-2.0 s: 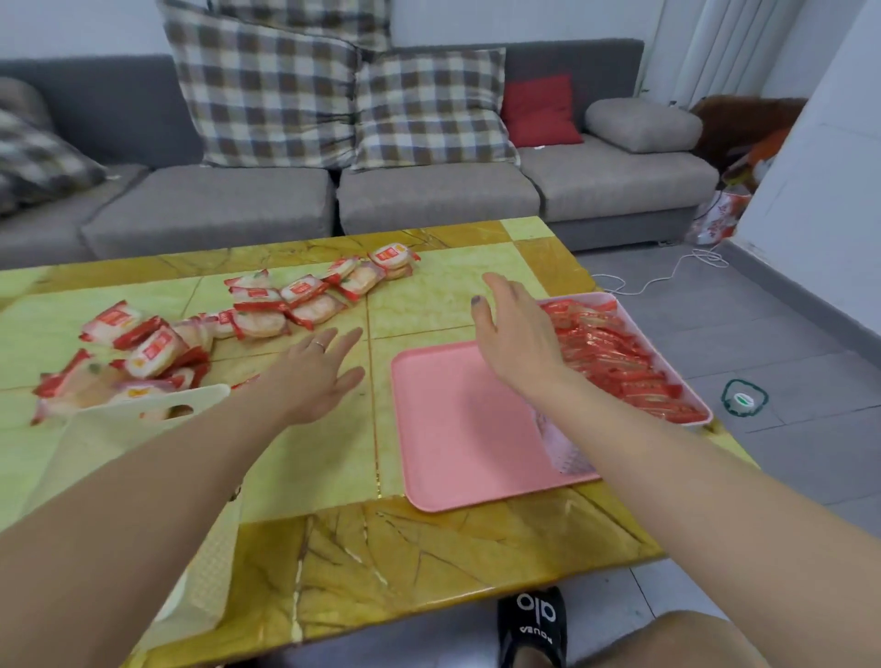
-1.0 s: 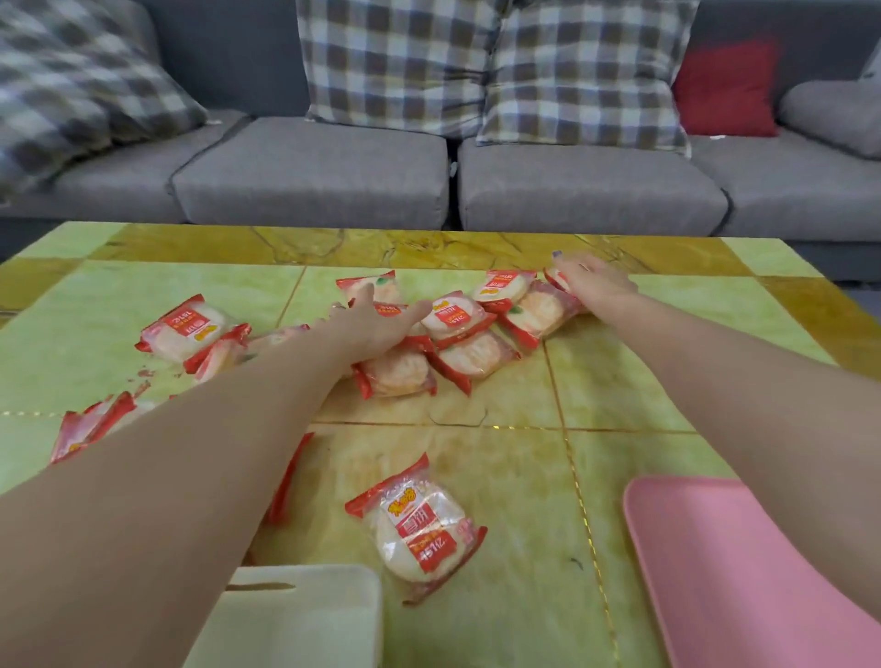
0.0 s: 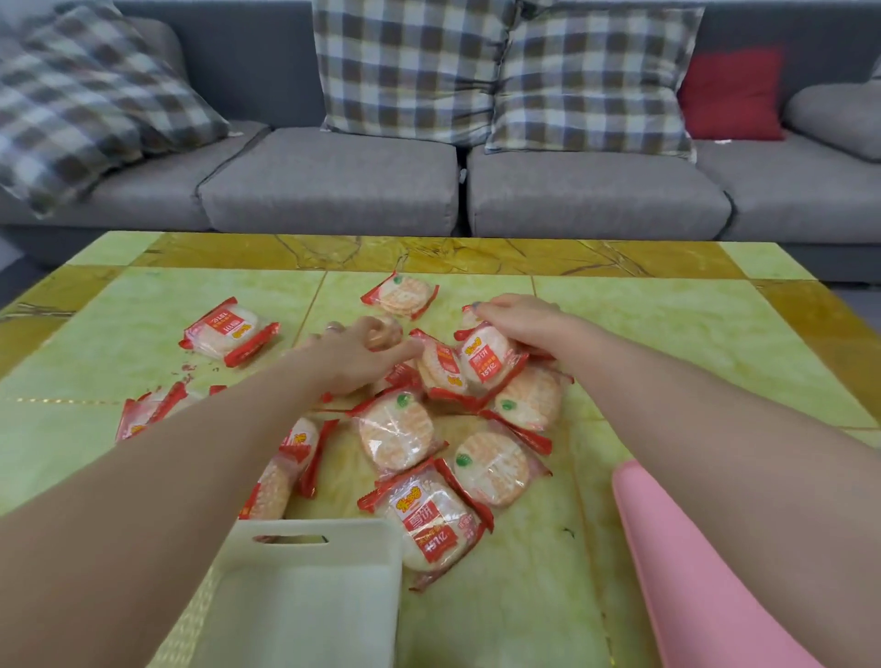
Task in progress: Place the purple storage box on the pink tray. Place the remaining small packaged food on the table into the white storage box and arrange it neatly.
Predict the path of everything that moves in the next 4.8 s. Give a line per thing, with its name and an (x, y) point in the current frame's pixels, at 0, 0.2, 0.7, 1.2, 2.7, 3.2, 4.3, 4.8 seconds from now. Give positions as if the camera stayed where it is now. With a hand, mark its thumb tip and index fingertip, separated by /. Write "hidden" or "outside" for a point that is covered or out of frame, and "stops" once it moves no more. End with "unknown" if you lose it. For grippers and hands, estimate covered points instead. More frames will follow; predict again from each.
white perforated storage box: (289, 606) (289, 606) (289, 606) (289, 606) outside outside stops
red-label rice cracker packet: hidden hidden hidden hidden (304, 503) (304, 503) (296, 422) (312, 412)
red-edged rice cracker packet: hidden hidden hidden hidden (589, 559) (589, 559) (442, 400) (437, 392)
red-edged rice cracker packet: hidden (419, 348) (440, 360) (459, 352) stops
red-label rice cracker packet: (296, 443) (300, 444) (232, 442) (151, 439) stops
left hand: (427, 342)/(378, 325) (449, 363)/(402, 330) (446, 516)/(445, 361) (440, 425)/(469, 371) outside (250, 517)/(196, 437) (376, 517)/(332, 406) (410, 533)/(369, 406)
right hand: (468, 303)/(481, 310) (474, 328)/(497, 333) (463, 401)/(509, 368) (477, 384)/(471, 420) outside/(425, 548) (574, 580)/(599, 566) (428, 412)/(473, 385) (383, 427)/(409, 435)

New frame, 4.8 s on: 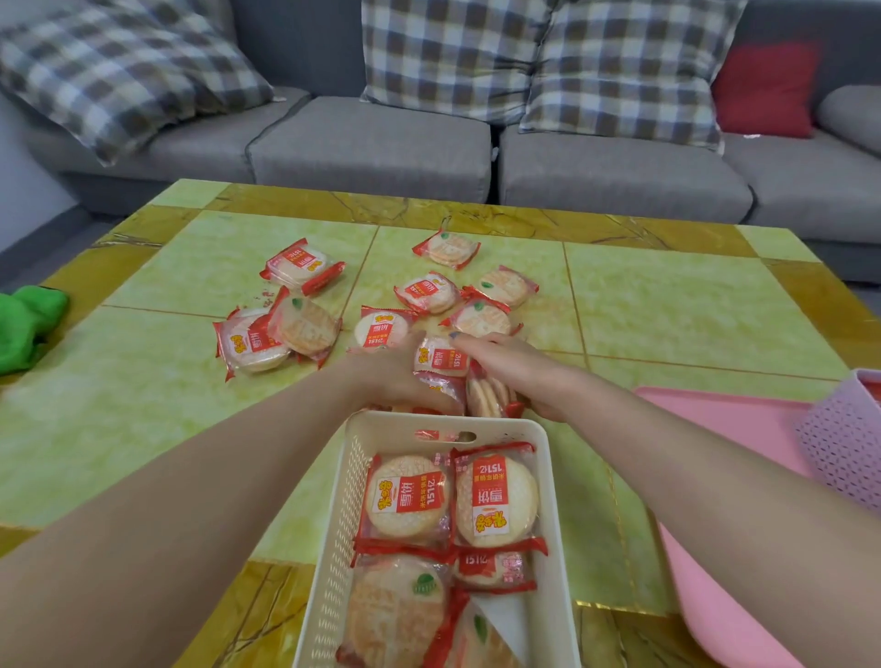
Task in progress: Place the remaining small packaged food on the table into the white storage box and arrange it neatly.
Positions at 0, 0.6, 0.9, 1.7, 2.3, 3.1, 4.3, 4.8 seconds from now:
red-label rice cracker packet: hidden hidden (426, 381) outside stops
red-label rice cracker packet: (486, 395) (492, 394) (492, 383) outside stops
red-label rice cracker packet: (442, 358) (446, 362) (438, 303) (460, 538) (446, 498) (449, 472) (414, 481) (380, 463)
left hand: (466, 414)/(426, 329) (470, 406)/(431, 346) (466, 356)/(420, 290) (462, 649)/(354, 612) (448, 521)/(468, 416) (423, 481)/(438, 415) (413, 477)/(433, 403) (373, 453)/(371, 406)
right hand: (446, 336)/(459, 355) (459, 377)/(459, 378) (453, 349)/(444, 302) (454, 530)/(478, 540) (492, 488)/(463, 451) (464, 467)/(474, 417) (431, 448)/(430, 418) (477, 417)/(450, 426)

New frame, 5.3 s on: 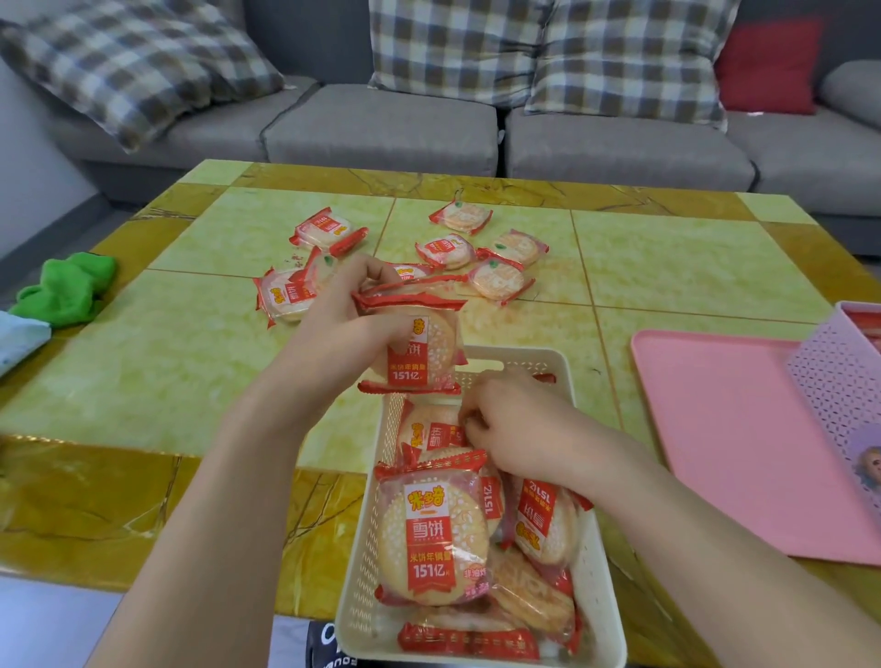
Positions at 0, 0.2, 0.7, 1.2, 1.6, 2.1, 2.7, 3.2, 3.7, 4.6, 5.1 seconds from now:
red-label rice cracker packet: (432, 434) (431, 434) (446, 424) (474, 410) (453, 398) (444, 399) (453, 403) (455, 400) (463, 404) (455, 405) (454, 403)
red-label rice cracker packet: hidden hidden hidden hidden hidden hidden (499, 415) (506, 416) (513, 375) (498, 405) (502, 396)
red-label rice cracker packet: (412, 347) (421, 355) (417, 344) (437, 385) (444, 371) (441, 374) (455, 383) (456, 374) (467, 376) (456, 373) (455, 372)
left hand: (404, 336)/(405, 295) (413, 340)/(416, 301) (405, 338)/(408, 290) (433, 376)/(441, 338) (425, 393)/(447, 352) (440, 407)/(447, 344) (461, 423)/(455, 364) (471, 422)/(465, 357) (477, 415)/(475, 344) (462, 430)/(465, 371) (460, 432)/(463, 369)
right hand: (475, 418)/(472, 436) (469, 420)/(445, 426) (469, 418)/(447, 376) (497, 412)/(469, 352) (448, 426)/(456, 334) (444, 417)/(458, 370) (519, 404)/(516, 404) (513, 407)/(509, 398) (527, 371)/(490, 337) (519, 396)/(513, 384) (504, 431)/(498, 411)

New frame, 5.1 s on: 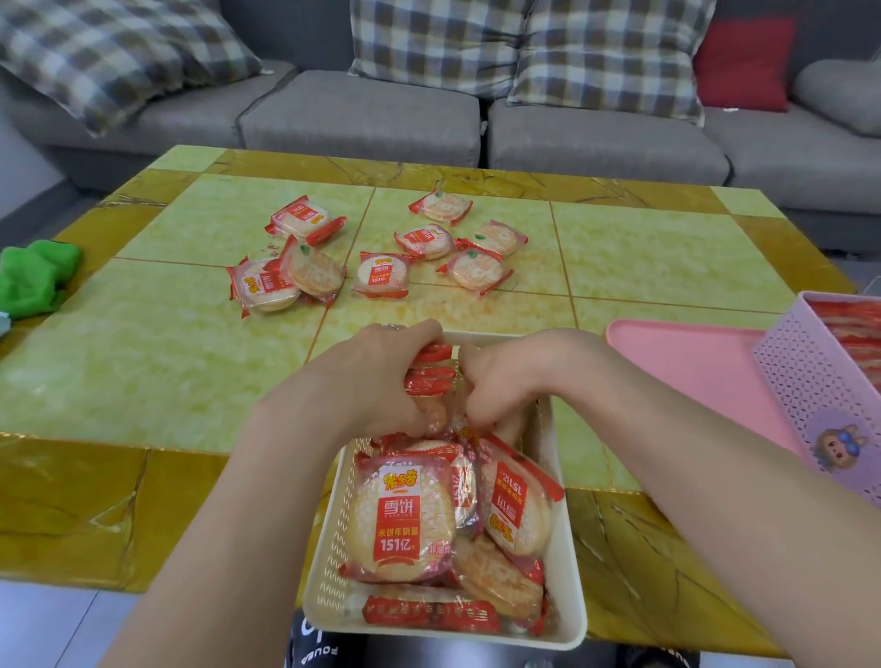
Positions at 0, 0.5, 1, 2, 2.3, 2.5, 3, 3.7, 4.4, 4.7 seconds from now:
red-label rice cracker packet: (401, 516) (401, 516) (401, 516) (401, 516) (401, 516) (401, 516) (401, 516) (401, 516) (426, 515) (432, 475)
red-label rice cracker packet: (516, 501) (516, 501) (516, 501) (516, 501) (516, 501) (516, 501) (516, 501) (519, 497) (509, 407) (515, 395)
red-label rice cracker packet: (477, 384) (480, 375) (484, 366) (493, 366) (485, 365) (488, 364) (496, 361) (509, 355) stops
red-label rice cracker packet: (502, 420) (488, 381) (482, 382) (492, 387) (484, 386) (479, 390) (483, 384) (511, 392) stops
red-label rice cracker packet: (431, 361) (434, 359) (438, 361) (435, 357) (442, 348) (445, 352) (450, 350) (441, 347) stops
red-label rice cracker packet: (454, 471) (454, 471) (454, 471) (454, 471) (454, 471) (454, 471) (454, 471) (454, 471) (461, 464) (467, 415)
left hand: (435, 420)/(439, 358) (443, 410)/(443, 346) (434, 408)/(443, 332) (408, 396)/(425, 342) (399, 386)/(430, 313) (438, 409)/(444, 304) (452, 406)/(437, 318) (457, 407)/(426, 331) (458, 488)/(456, 425) (457, 446)/(455, 389)
right hand: (479, 418)/(475, 400) (501, 380)/(479, 331) (511, 379)/(480, 335) (528, 388)/(478, 337) (517, 396)/(490, 335) (496, 390)/(484, 301) (465, 391)/(468, 297) (484, 437)/(508, 419) (522, 386)/(507, 369) (519, 380)/(492, 343)

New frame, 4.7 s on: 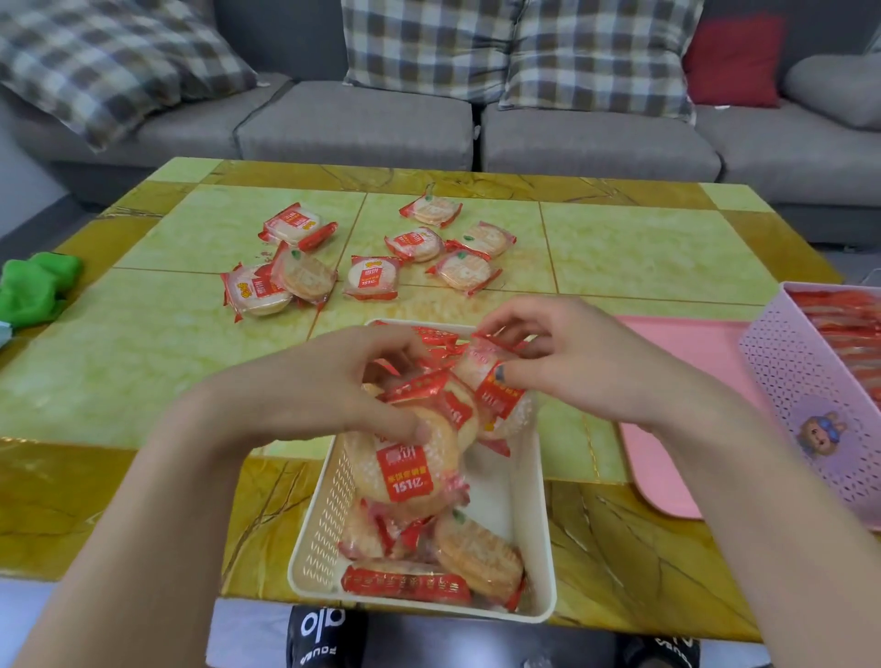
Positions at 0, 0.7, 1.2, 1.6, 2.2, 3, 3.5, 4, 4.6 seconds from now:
red-label rice cracker packet: (405, 461) (423, 425) (401, 408) (406, 408) (404, 409) (409, 407) (396, 404) stops
red-label rice cracker packet: (496, 388) (485, 397) (470, 383) (467, 410) (470, 405) (467, 410) (482, 412) stops
red-edged rice cracker packet: (479, 556) (479, 556) (479, 556) (479, 556) (479, 556) (479, 556) (479, 556) (480, 570) (475, 503)
red-edged rice cracker packet: hidden (411, 478) (411, 478) (411, 478) (411, 478) (411, 478) (411, 478) (421, 462) (409, 425)
red-label rice cracker packet: (443, 406) (429, 386) hidden hidden hidden hidden hidden hidden hidden
left hand: (434, 436)/(433, 382) (447, 407)/(408, 349) (405, 402)/(406, 372) (400, 405)/(415, 379) (411, 402)/(426, 355) (424, 415)/(433, 300) (377, 437)/(417, 415) (412, 454)/(422, 432) (408, 402)/(414, 375)
right hand: (497, 372)/(471, 337) (467, 399)/(455, 352) (500, 361)/(466, 329) (480, 406)/(456, 357) (494, 381)/(468, 340) (467, 398)/(467, 314) (444, 532)/(445, 520) (436, 544)/(401, 517) (477, 471)/(449, 442)

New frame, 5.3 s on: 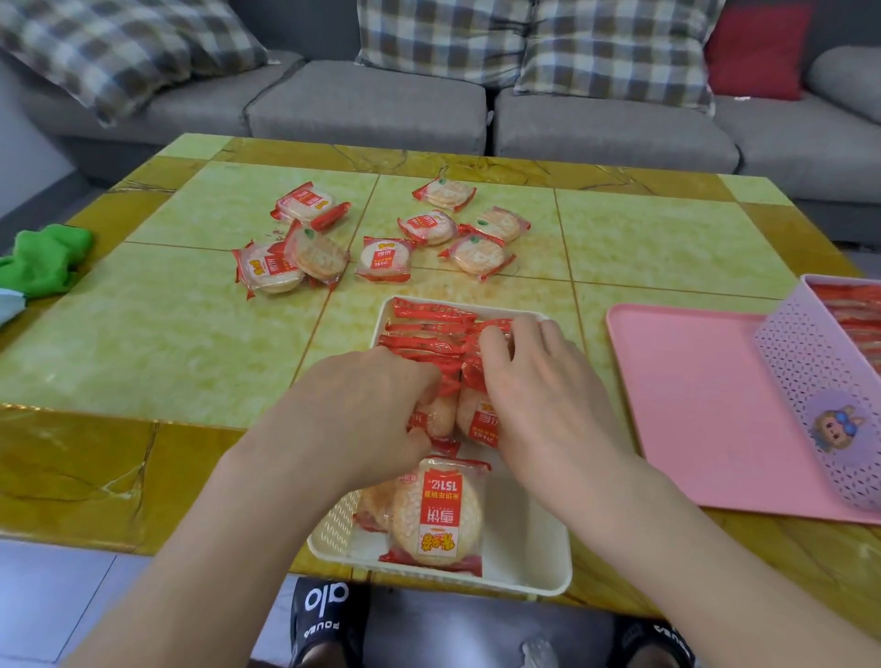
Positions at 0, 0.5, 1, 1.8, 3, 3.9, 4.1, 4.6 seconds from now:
red-label rice cracker packet: (384, 258) (384, 258) (384, 258) (384, 258) (384, 258) (384, 258) (390, 253) (332, 195)
red-edged rice cracker packet: (478, 255) (478, 255) (478, 255) (478, 255) (478, 255) (478, 255) (471, 247) (469, 221)
red-edged rice cracker packet: (485, 413) (514, 393) stops
red-label rice cracker packet: (438, 514) (436, 518) (499, 437) (485, 431) (492, 409) (514, 418) stops
red-edged rice cracker packet: (377, 503) (410, 509) (431, 514) (432, 429) (448, 400) (426, 415) stops
red-edged rice cracker packet: (434, 410) (424, 383) stops
left hand: (426, 421)/(431, 400) (408, 456)/(433, 429) (407, 458)/(442, 421) (414, 416)/(419, 395) (476, 413)/(465, 289) (403, 250)/(376, 217) (417, 268)/(372, 236) (341, 195)/(320, 201)
right hand: (533, 437)/(503, 377) (444, 489)/(431, 429) (502, 415)/(511, 400) (513, 432)/(496, 357) (487, 407)/(480, 299) (494, 236)/(501, 205) (460, 250)/(469, 249) (467, 215)/(472, 208)

